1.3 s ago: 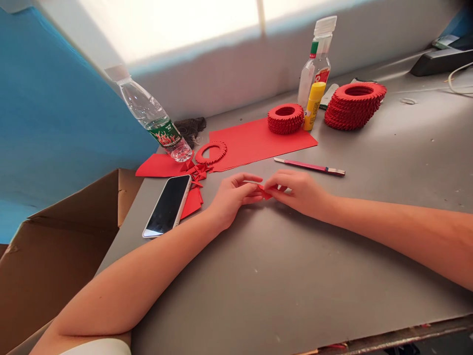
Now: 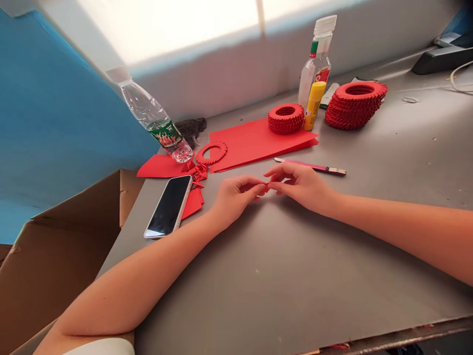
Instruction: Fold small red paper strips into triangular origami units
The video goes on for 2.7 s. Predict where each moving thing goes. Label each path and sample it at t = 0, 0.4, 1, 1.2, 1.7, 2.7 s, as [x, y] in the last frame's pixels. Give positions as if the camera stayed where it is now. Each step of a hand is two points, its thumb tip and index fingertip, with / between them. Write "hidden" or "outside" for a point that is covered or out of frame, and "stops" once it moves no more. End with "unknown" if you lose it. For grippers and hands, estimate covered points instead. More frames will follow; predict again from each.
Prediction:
small folded red paper piece: [265, 187] [266, 189] [267, 181] [265, 182] [266, 190] [194, 157]
left hand: [266, 187]/[267, 186] [269, 189]/[267, 191] [269, 186]/[267, 182] [266, 185]/[267, 183] [264, 191]/[268, 193] [188, 197]/[170, 170]
right hand: [271, 184]/[266, 179] [272, 186]/[270, 188] [272, 183]/[269, 181] [272, 182]/[270, 183] [269, 189]/[274, 192] [198, 153]/[194, 150]

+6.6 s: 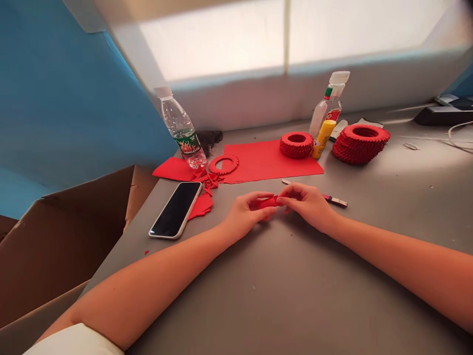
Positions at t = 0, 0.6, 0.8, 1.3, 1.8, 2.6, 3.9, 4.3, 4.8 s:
left hand: [278, 210]/[275, 195] [271, 205]/[270, 191] [271, 204]/[270, 192] [271, 204]/[270, 193] [271, 203]/[269, 192] [273, 206]/[266, 185] [271, 206]/[267, 187] [272, 209]/[272, 190] [273, 208]/[271, 192]
right hand: [279, 198]/[279, 200] [278, 200]/[278, 204] [277, 199]/[279, 204] [277, 199]/[282, 205] [277, 199]/[283, 206] [276, 201]/[289, 210] [276, 211]/[269, 212] [275, 206]/[274, 205] [276, 205]/[271, 203]

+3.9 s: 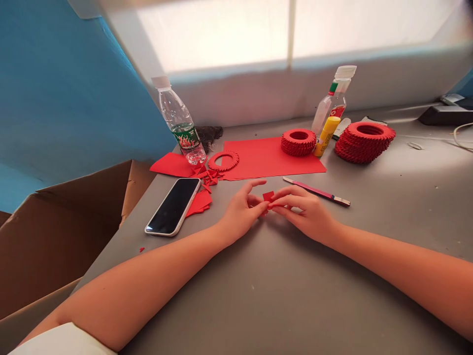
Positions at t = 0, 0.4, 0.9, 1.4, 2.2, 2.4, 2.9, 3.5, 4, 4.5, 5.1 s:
small red paper strip: [269, 198] [274, 202] [274, 203] [274, 204] [273, 205] [272, 203] [273, 209] [269, 212] [270, 206] [270, 208] [267, 209]
left hand: [272, 204]/[268, 184] [273, 207]/[274, 188] [274, 206]/[272, 189] [273, 208]/[275, 193] [273, 198]/[274, 194] [275, 202]/[275, 196] [270, 208]/[275, 194] [262, 206]/[264, 210] [264, 205]/[261, 205] [264, 205]/[267, 207] [264, 206]/[268, 200]
right hand: [278, 209]/[270, 209] [276, 204]/[275, 203] [277, 202]/[272, 201] [278, 202]/[275, 204] [277, 202]/[276, 204] [278, 202]/[279, 206] [279, 199]/[278, 204] [276, 208]/[277, 213] [278, 203]/[282, 209] [278, 208]/[275, 209] [275, 215]/[270, 216]

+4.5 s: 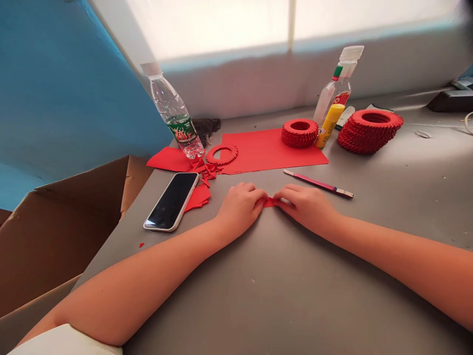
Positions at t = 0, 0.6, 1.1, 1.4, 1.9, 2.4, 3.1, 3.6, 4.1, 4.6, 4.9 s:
left hand: [264, 199]/[267, 200] [264, 200]/[268, 193] [266, 200]/[258, 182] [263, 202]/[265, 182] [265, 207]/[276, 190] [266, 209]/[269, 210] [265, 210]/[262, 216] [263, 210]/[265, 212] [259, 213]/[262, 216] [263, 218]/[256, 221] [276, 224]/[280, 177]
right hand: [278, 202]/[275, 203] [276, 208]/[270, 210] [276, 208]/[272, 210] [276, 208]/[273, 211] [276, 209]/[271, 211] [278, 208]/[274, 210] [278, 209]/[273, 212] [278, 210]/[272, 213] [278, 211]/[272, 214] [278, 211]/[272, 210] [280, 201]/[273, 203]

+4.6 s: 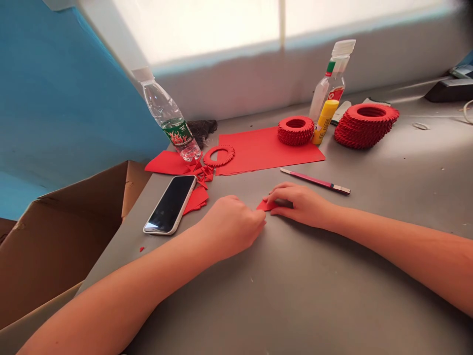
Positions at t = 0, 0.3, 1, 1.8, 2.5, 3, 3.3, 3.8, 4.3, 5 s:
small red paper strip: [264, 205] [269, 207] [266, 195] [266, 190] [264, 194] [263, 195] [265, 195] [264, 195] [262, 193] [261, 197]
left hand: [260, 218]/[253, 221] [273, 224]/[275, 177] [273, 202]/[263, 172] [270, 195]/[269, 191] [271, 198]/[272, 194] [272, 200]/[272, 196] [271, 200]/[273, 195] [273, 201]/[273, 196] [270, 197]/[264, 178] [268, 197]/[265, 180]
right hand: [275, 210]/[269, 210] [276, 200]/[270, 203] [272, 198]/[266, 188] [281, 180]/[273, 185] [276, 191]/[273, 197] [275, 192]/[274, 197] [276, 189]/[273, 196] [275, 190]/[274, 197] [276, 195]/[272, 196] [273, 205]/[271, 206]

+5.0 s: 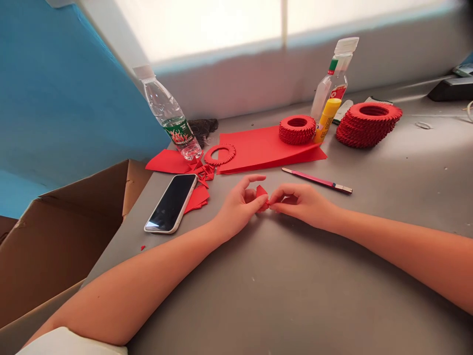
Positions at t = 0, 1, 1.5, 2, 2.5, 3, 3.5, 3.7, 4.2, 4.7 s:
small red paper strip: [262, 196] [266, 200] [271, 208] [276, 213] [273, 213] [274, 213] [273, 213] [273, 213] [270, 205] [272, 206]
left hand: [270, 196]/[267, 179] [273, 203]/[272, 182] [276, 211]/[279, 188] [276, 204]/[277, 184] [272, 202]/[273, 178] [272, 202]/[270, 173] [273, 204]/[269, 173] [273, 205]/[269, 172] [267, 198]/[266, 169] [266, 205]/[272, 176]

